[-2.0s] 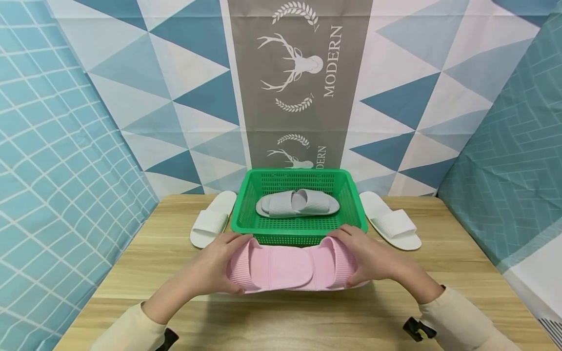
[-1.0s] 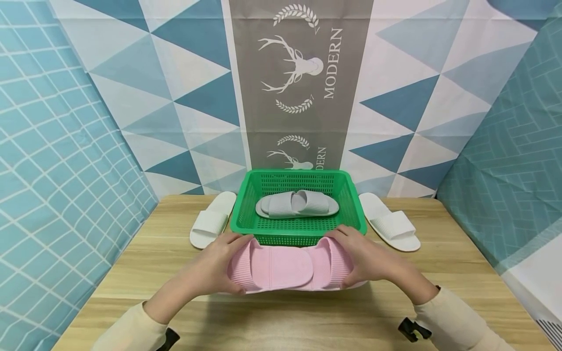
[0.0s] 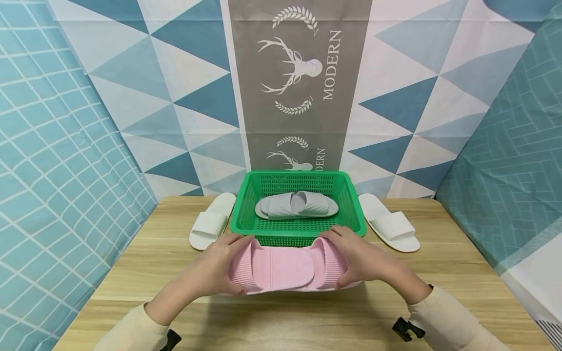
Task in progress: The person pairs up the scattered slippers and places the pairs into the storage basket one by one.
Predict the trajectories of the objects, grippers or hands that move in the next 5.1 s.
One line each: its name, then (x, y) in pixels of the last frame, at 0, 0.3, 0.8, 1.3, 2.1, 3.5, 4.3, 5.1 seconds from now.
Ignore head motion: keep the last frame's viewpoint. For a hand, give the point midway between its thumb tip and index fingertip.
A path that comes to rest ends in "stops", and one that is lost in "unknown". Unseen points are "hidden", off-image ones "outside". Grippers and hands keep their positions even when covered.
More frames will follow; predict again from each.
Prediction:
pink slipper: (321, 266) (322, 266) (323, 269) (322, 269) (316, 270) (314, 271) (310, 270) (306, 267)
left hand: (244, 266) (245, 266) (248, 267) (249, 267) (252, 270) (261, 269) (264, 268) (270, 265)
right hand: (322, 266) (322, 266) (320, 267) (314, 269) (310, 269) (306, 271) (300, 271) (296, 268)

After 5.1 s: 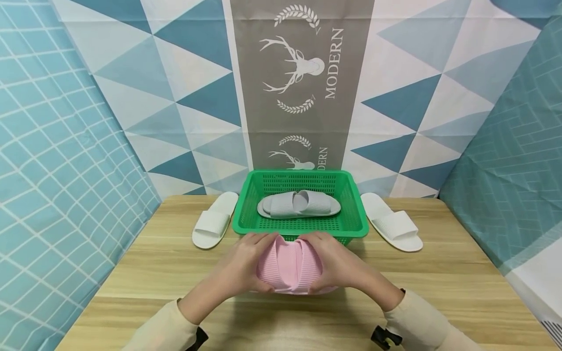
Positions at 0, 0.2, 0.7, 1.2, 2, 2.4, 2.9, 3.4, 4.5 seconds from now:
pink slipper: (279, 265) (280, 265) (279, 264) (283, 259) (283, 261) (283, 260) (281, 260) (277, 253) (290, 212)
pink slipper: (307, 266) (308, 266) (308, 266) (314, 265) (316, 264) (316, 265) (319, 264) (315, 255) (327, 219)
left hand: (271, 264) (272, 263) (274, 263) (255, 247) (249, 261) (248, 261) (245, 260) (241, 252) (228, 213)
right hand: (298, 267) (297, 267) (298, 266) (306, 263) (309, 263) (309, 263) (332, 246) (336, 250) (350, 218)

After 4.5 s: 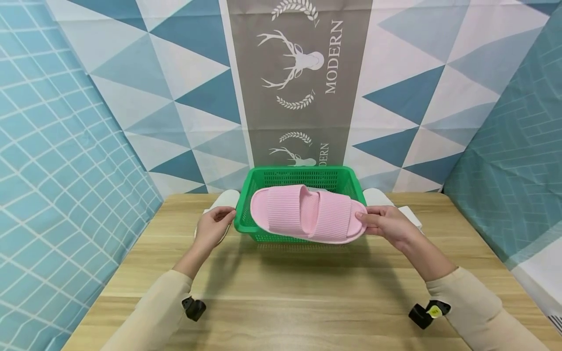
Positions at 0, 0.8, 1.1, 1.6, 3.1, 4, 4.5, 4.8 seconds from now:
pink slipper: (291, 211) (294, 194) (291, 190) (287, 192) (283, 213) stops
pink slipper: (328, 216) (332, 199) (329, 192) (321, 189) (308, 206) (312, 207) stops
right hand: (352, 215) (355, 197) (352, 188) (340, 183) (320, 194) (323, 194) (325, 198) (326, 199)

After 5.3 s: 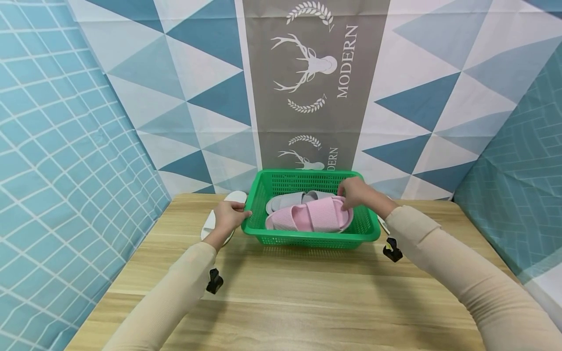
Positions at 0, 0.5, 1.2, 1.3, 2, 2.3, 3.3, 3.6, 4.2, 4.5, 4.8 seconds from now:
white slipper: (212, 217) (212, 217) (212, 217) (212, 217) (212, 217) (230, 208) (234, 205) (234, 205) (232, 209) (232, 209) (228, 214)
white slipper: (385, 225) (385, 225) (385, 225) (385, 225) (385, 225) (385, 225) (394, 215) (394, 215) (398, 218) stops
left hand: (242, 210) (242, 210) (241, 211) (241, 210) (225, 212) (217, 214) (218, 221) (217, 222) (216, 225) stops
right hand: (337, 205) (342, 212) (347, 212) (348, 210) (381, 203) (393, 210) (399, 231) (400, 232) (404, 233) stops

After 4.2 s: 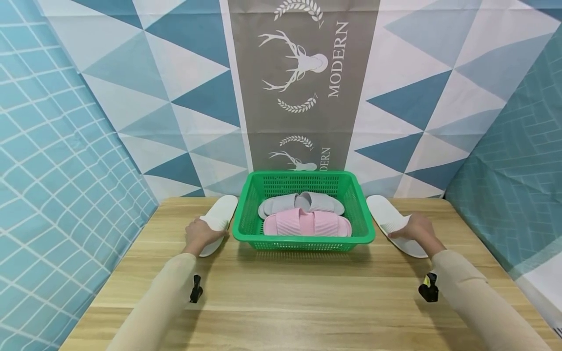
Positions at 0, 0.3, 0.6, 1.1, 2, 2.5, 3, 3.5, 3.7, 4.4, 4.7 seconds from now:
white slipper: (217, 221) (218, 222) (212, 228) (204, 237) (201, 245) (201, 243) (204, 238) (201, 240) (203, 239) (210, 241) (215, 241)
white slipper: (394, 224) (395, 224) (398, 225) (405, 228) (413, 229) (410, 226) (405, 222) (397, 222) stops
left hand: (206, 230) (206, 230) (204, 232) (199, 234) (194, 237) (191, 237) (190, 237) (190, 240) (190, 239) stops
right hand: (398, 233) (399, 233) (402, 234) (406, 231) (411, 228) (409, 227) (404, 225) (397, 224) stops

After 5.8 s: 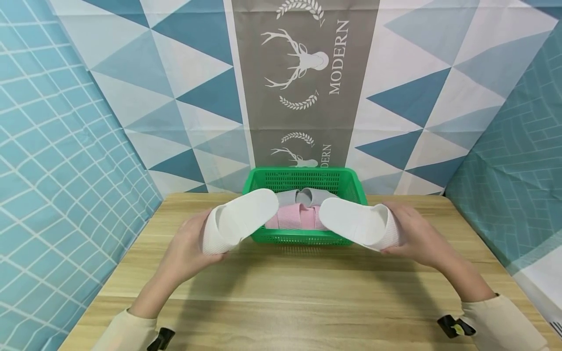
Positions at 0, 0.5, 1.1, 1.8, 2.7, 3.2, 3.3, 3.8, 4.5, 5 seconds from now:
white slipper: (233, 223) (244, 234) (253, 254) (254, 261) (252, 265) stops
white slipper: (365, 224) (356, 243) (354, 258) (350, 264) (346, 264) (341, 266) (340, 266) (336, 266) (331, 265) (328, 265)
left hand: (213, 234) (222, 243) (231, 260) (231, 265) (230, 269) stops
right hand: (379, 230) (370, 245) (367, 259) (362, 264) (356, 264) (352, 265) (350, 265) (345, 265) (341, 264) (338, 264)

